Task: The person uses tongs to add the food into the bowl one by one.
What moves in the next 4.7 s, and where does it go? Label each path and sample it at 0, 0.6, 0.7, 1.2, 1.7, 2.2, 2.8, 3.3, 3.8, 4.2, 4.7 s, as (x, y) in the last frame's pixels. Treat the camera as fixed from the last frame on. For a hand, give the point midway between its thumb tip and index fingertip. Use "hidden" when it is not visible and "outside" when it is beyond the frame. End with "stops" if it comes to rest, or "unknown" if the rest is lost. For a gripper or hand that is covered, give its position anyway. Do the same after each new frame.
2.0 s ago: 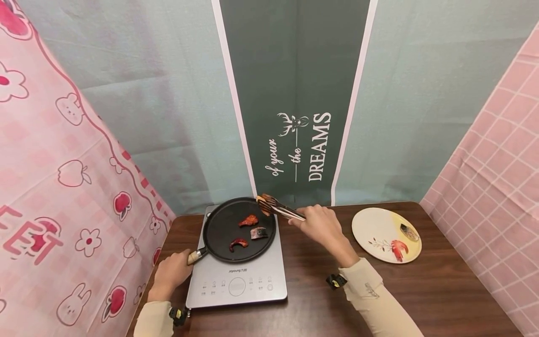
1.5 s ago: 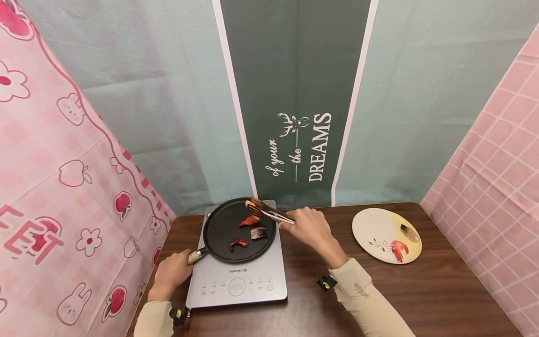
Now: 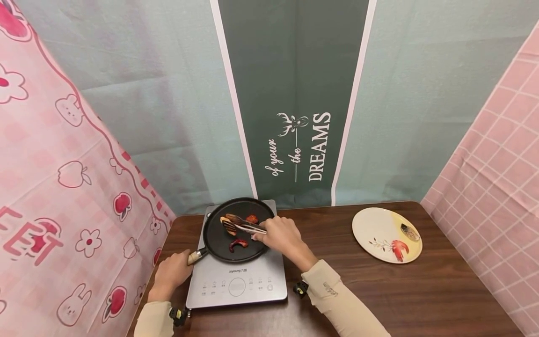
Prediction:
metal tongs: (245, 227) (243, 228) (243, 228) (244, 229) (246, 230) (248, 230) (250, 231) (254, 228) (260, 226) (270, 226) (280, 224)
right hand: (263, 239) (262, 241) (261, 241) (262, 242) (263, 242) (264, 241) (264, 238) (269, 235) (276, 235) (285, 235) (296, 233)

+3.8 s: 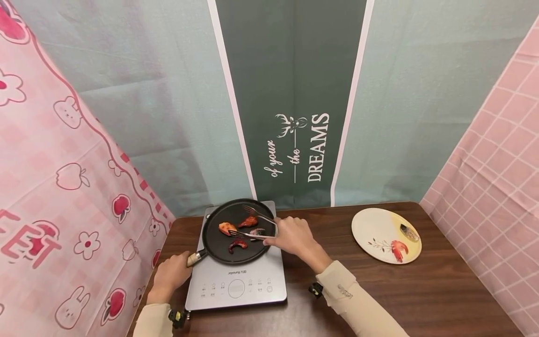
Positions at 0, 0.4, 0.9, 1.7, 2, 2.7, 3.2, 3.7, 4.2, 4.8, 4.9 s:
metal tongs: (259, 227) (270, 227) (280, 225) (295, 222) (302, 222) (318, 223) (328, 222) (339, 221) (350, 221) (365, 222) (368, 223)
right hand: (275, 236) (284, 236) (295, 234) (311, 232) (318, 231) (334, 233) (343, 233) (353, 233) (365, 232) (381, 233) (384, 233)

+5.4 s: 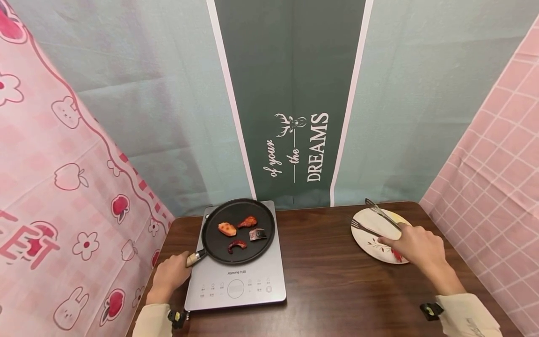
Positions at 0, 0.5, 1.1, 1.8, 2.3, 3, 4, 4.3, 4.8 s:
metal tongs: (379, 225) (390, 227) (407, 230) (420, 235) (426, 242) (427, 244) (427, 243) (427, 245) (423, 245)
right hand: (398, 237) (413, 241) (430, 246) (447, 255) (455, 260) (449, 257) (449, 255) (449, 259) (443, 255)

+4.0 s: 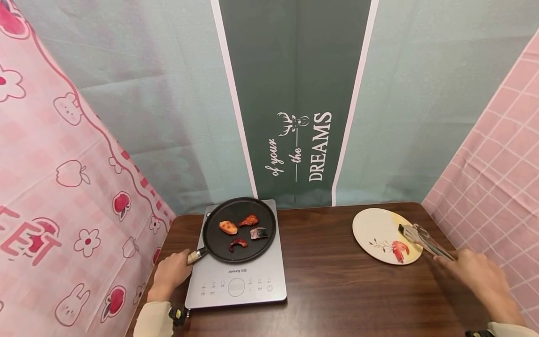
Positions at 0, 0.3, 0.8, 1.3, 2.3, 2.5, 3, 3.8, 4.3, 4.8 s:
metal tongs: (430, 244) (429, 247) (426, 247) (426, 246) (424, 245) (423, 245) (421, 242) (417, 236) (413, 234) (410, 231)
yellow and dark oyster: (408, 231) (407, 231) (406, 230) (405, 230) (405, 229) (404, 228) (402, 225) (397, 220) (393, 217) (389, 214)
right hand: (452, 257) (451, 261) (446, 257) (445, 258) (445, 256) (444, 256) (441, 253) (436, 247) (432, 245) (428, 242)

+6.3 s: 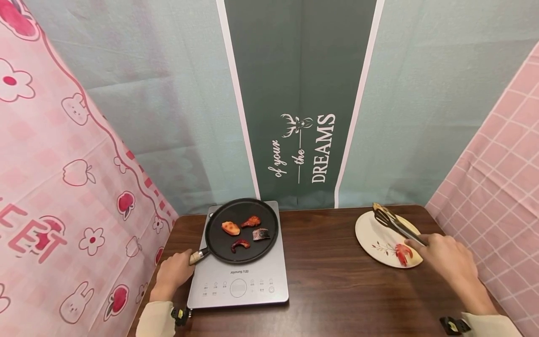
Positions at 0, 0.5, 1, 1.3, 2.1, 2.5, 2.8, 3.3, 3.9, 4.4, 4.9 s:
metal tongs: (402, 229) (399, 228) (393, 224) (387, 221) (375, 220) (370, 219) (366, 216) (354, 213) (342, 210) (334, 209) (325, 209)
yellow and dark oyster: (381, 211) (377, 208) (371, 205) (365, 203) (353, 202) (348, 200) (343, 198) (333, 195) (321, 193) (313, 193) (305, 193)
right hand: (419, 239) (415, 238) (410, 234) (405, 232) (391, 230) (384, 228) (379, 226) (368, 225) (359, 224) (350, 223) (343, 222)

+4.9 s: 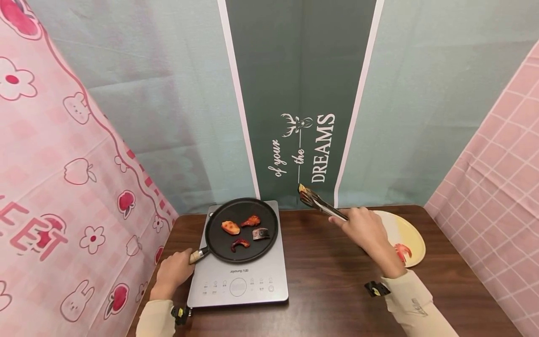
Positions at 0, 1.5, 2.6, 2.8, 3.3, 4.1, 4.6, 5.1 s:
metal tongs: (325, 208) (302, 211) (287, 218) (284, 219) (282, 222) stops
yellow and dark oyster: (305, 192) (281, 197) (267, 205) (266, 207) (265, 211) (266, 216) stops
right hand: (342, 221) (316, 221) (300, 228) (297, 229) (297, 235) stops

